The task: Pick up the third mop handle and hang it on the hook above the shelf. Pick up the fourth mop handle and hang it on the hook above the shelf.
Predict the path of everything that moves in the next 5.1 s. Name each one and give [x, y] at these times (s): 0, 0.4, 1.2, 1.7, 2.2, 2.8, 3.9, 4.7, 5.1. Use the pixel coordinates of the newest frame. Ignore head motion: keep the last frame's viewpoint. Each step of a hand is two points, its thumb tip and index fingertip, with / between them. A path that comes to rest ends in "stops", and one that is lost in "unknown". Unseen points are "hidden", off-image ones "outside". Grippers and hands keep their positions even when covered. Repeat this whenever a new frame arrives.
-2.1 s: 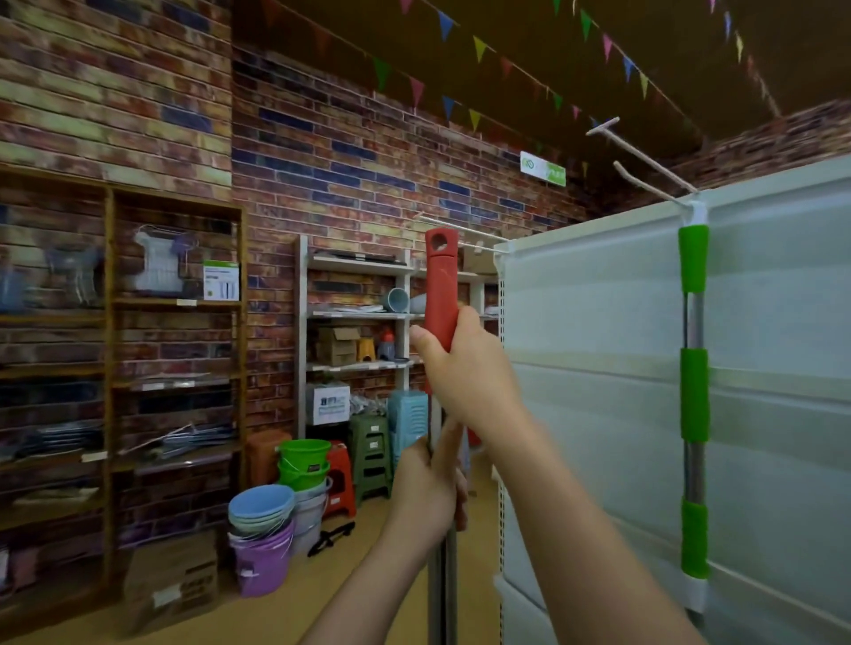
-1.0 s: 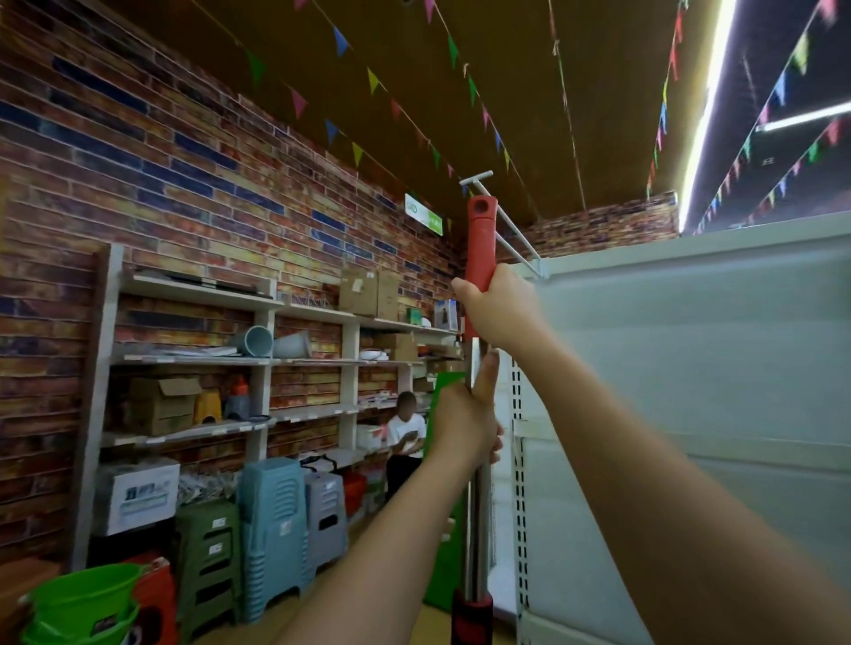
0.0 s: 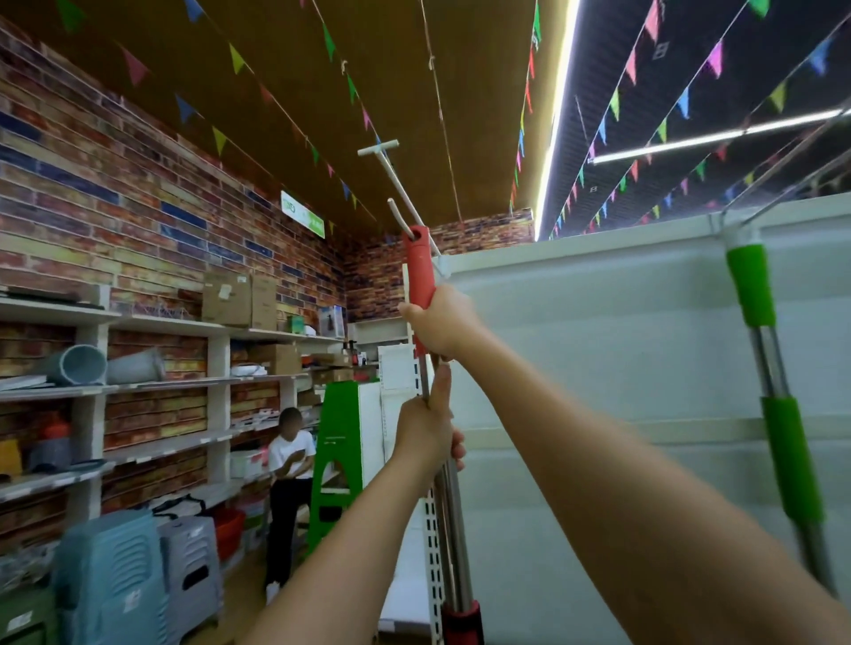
red-handled mop with red and black grip: [460, 605] [466, 548] [462, 560] [473, 571] stops
left hand: [447, 359]/[456, 413] [459, 363]/[463, 409] [450, 387]/[446, 403] [606, 560]/[608, 555] unknown
right hand: [395, 302]/[417, 304] [418, 318]/[437, 319] [431, 351]/[445, 355] [643, 545]/[652, 562] unknown

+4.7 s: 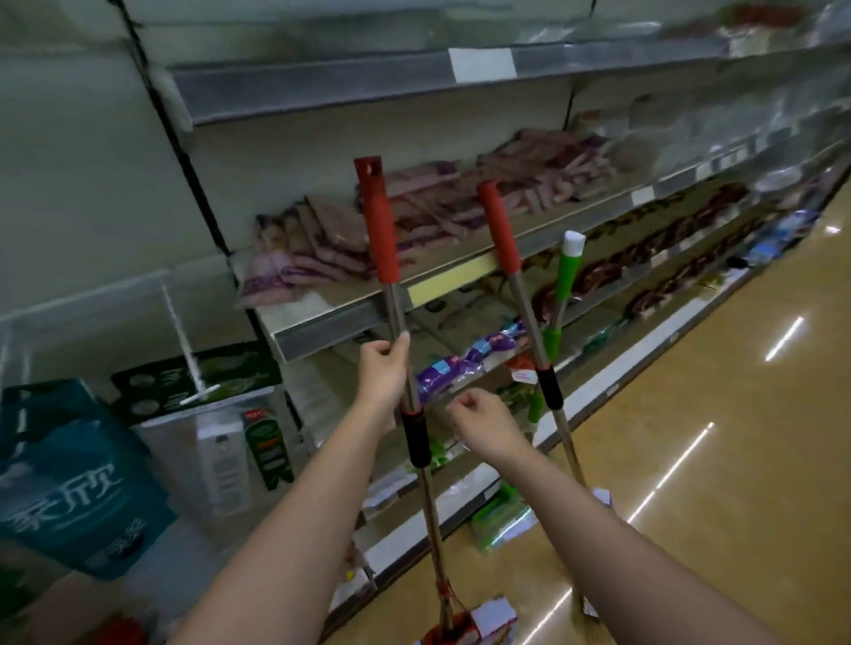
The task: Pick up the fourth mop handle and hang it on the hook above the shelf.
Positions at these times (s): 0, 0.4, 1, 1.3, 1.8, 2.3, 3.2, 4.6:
red-handled mop with black grip: [416, 436] [424, 439] [426, 508] [366, 567] outside hidden hidden hidden
left hand: [406, 327]/[402, 349] [441, 307]/[404, 320] [385, 429]/[402, 433] [407, 601]/[388, 576] outside unknown
right hand: [448, 401]/[444, 410] [407, 382]/[408, 376] [404, 440]/[413, 439] [315, 551]/[337, 520] unknown

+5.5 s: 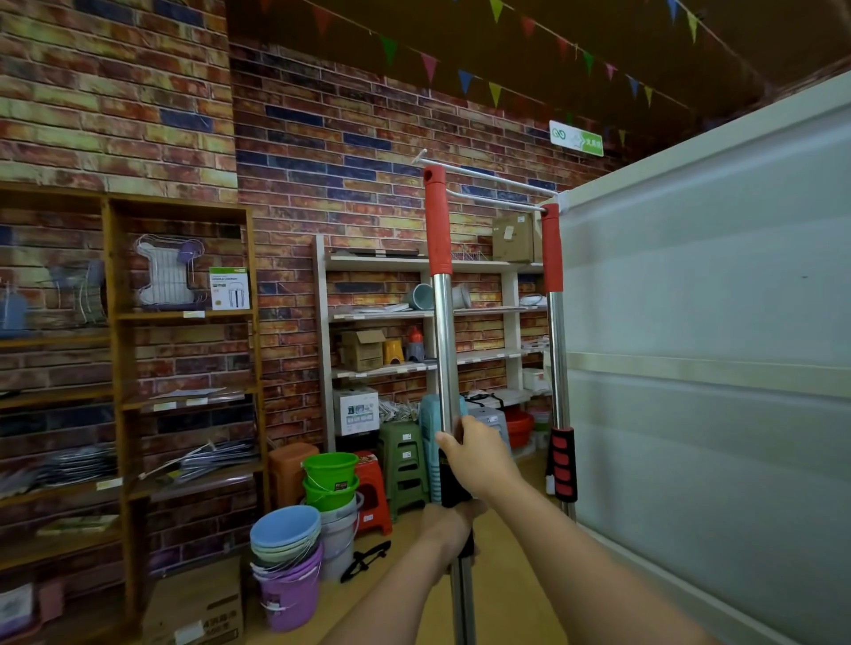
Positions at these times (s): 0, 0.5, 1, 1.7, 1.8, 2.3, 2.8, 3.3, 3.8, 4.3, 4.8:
red-handled mop with black grip: [455, 492] [452, 494] [446, 493] [479, 486] [481, 487] [452, 485] [453, 491] [473, 489] [458, 487] [449, 494] [458, 497]
left hand: [484, 506]/[478, 519] [481, 509]/[472, 523] [472, 511]/[466, 524] [508, 498]/[499, 516] [510, 500]/[502, 515] [482, 504]/[473, 516] [480, 509]/[475, 519] [502, 504]/[493, 522] [490, 504]/[478, 518] [480, 510]/[472, 523] [496, 505]/[480, 519]
right hand: [435, 428]/[451, 441] [432, 432]/[446, 443] [427, 431]/[441, 444] [462, 425]/[475, 438] [465, 425]/[477, 435] [431, 426]/[448, 437] [430, 432]/[446, 443] [453, 432]/[469, 444] [437, 427]/[455, 438] [427, 434]/[445, 444] [432, 299]/[436, 292]

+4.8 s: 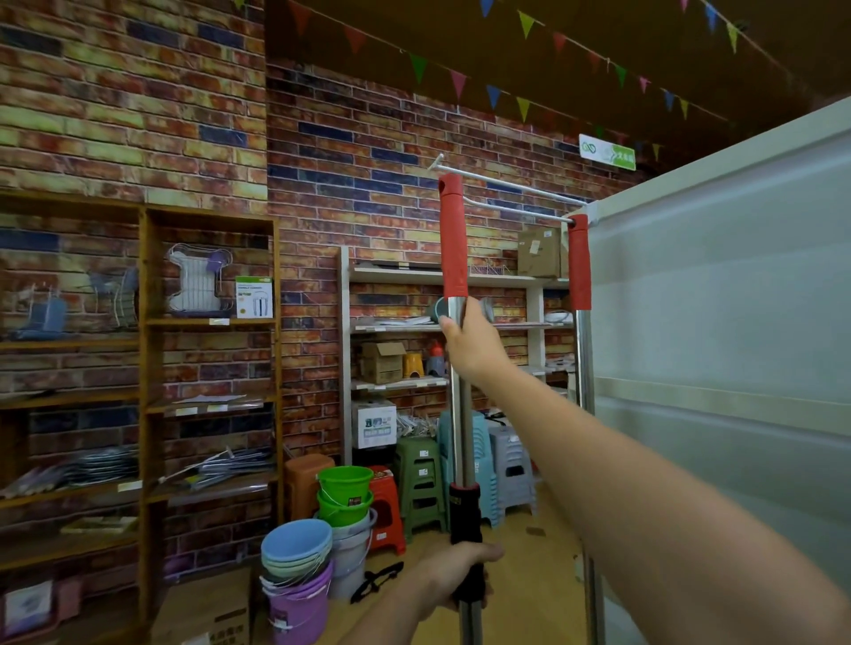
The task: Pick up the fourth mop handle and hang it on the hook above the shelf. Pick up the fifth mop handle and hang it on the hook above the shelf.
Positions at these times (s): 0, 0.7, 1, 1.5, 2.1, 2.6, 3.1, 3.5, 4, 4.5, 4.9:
red-handled mop with black grip: [467, 539] [469, 546] [473, 549] [467, 541] [474, 526] [544, 514] [582, 507] [583, 504] [573, 503] stops
left hand: [510, 549]/[492, 563] [482, 394]/[477, 423] [487, 393]/[483, 433] [480, 390]/[478, 424] [491, 381]/[486, 418] [570, 381]/[555, 414] [589, 391]/[581, 408] [591, 419]/[582, 423] outside unknown
right hand: [444, 314]/[450, 306] [447, 321]/[451, 317] [450, 322]/[453, 319] [441, 319]/[444, 317] [458, 309]/[461, 308] [537, 316]/[536, 311] [558, 320]/[554, 315] [582, 382]/[592, 408] outside unknown

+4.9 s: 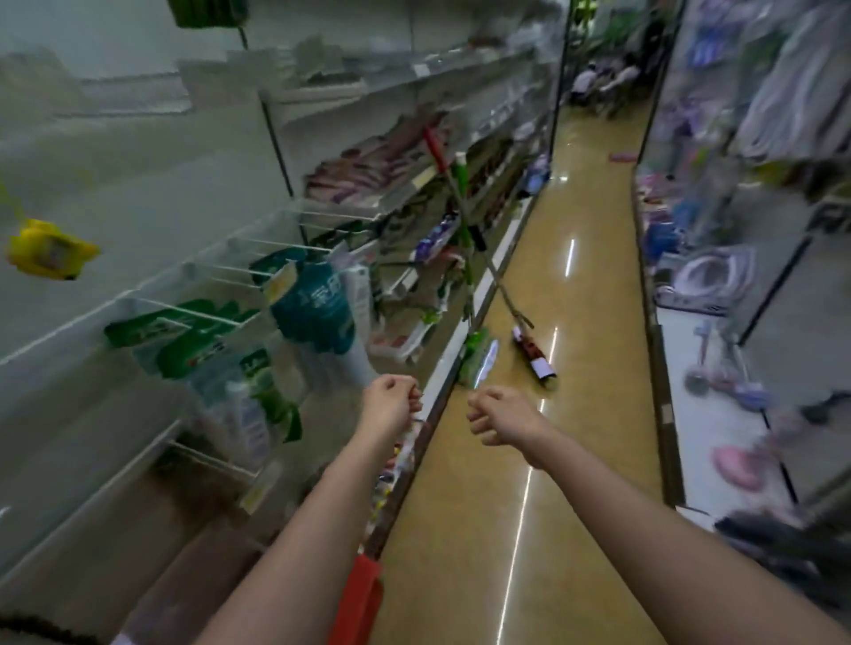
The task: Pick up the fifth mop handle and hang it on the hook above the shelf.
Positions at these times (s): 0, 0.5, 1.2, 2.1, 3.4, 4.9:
red-handled mop with red and black grip: [477, 238] [477, 238] [477, 238] [481, 235] [476, 282] hidden
left hand: [409, 381]/[419, 384] [504, 259]/[510, 261] [494, 209]/[500, 208] [459, 197]/[462, 196] [414, 213]/[433, 203] unknown
right hand: [469, 395]/[468, 407] [529, 276]/[525, 279] [512, 212]/[510, 217] [449, 169]/[440, 172] [441, 105]/[443, 100] unknown

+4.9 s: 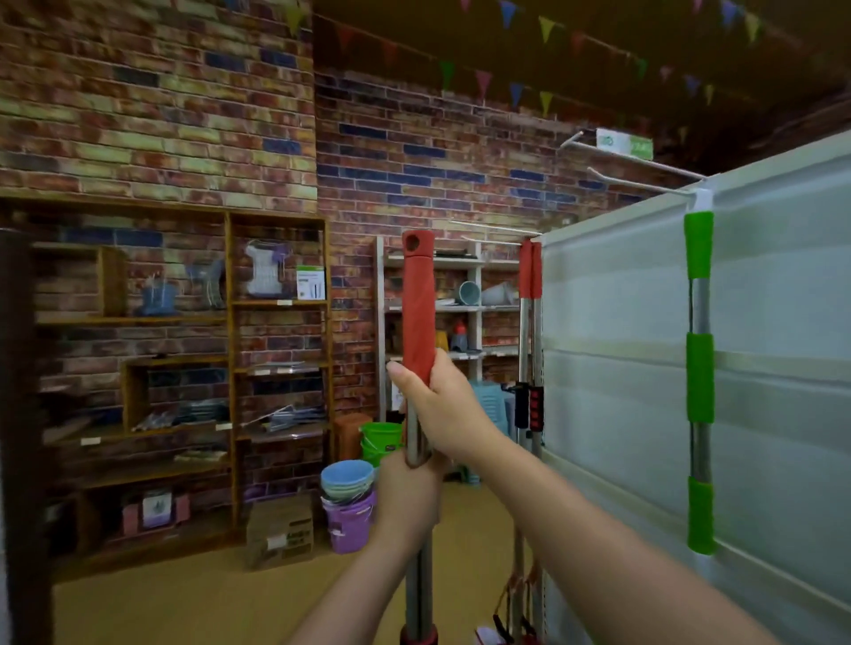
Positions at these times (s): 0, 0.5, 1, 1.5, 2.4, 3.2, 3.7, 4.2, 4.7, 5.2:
red-handled mop with red and black grip: [419, 618] [419, 442] [431, 402] [443, 401] [454, 398] [491, 393] [501, 396] [501, 400] stops
left hand: [444, 455]/[440, 474] [435, 367]/[435, 368] [451, 332]/[451, 337] [459, 324]/[460, 329] [470, 322]/[468, 329] [509, 326]/[510, 331] [516, 328]/[520, 332] [513, 351]/[510, 350] [517, 435]/[515, 429] outside
right hand: [389, 357]/[399, 360] [411, 308]/[423, 313] [432, 288]/[447, 290] [440, 285]/[457, 282] [449, 284]/[463, 283] [494, 289]/[509, 288] [500, 290]/[513, 293] [504, 332]/[512, 345] [525, 437]/[522, 446] outside

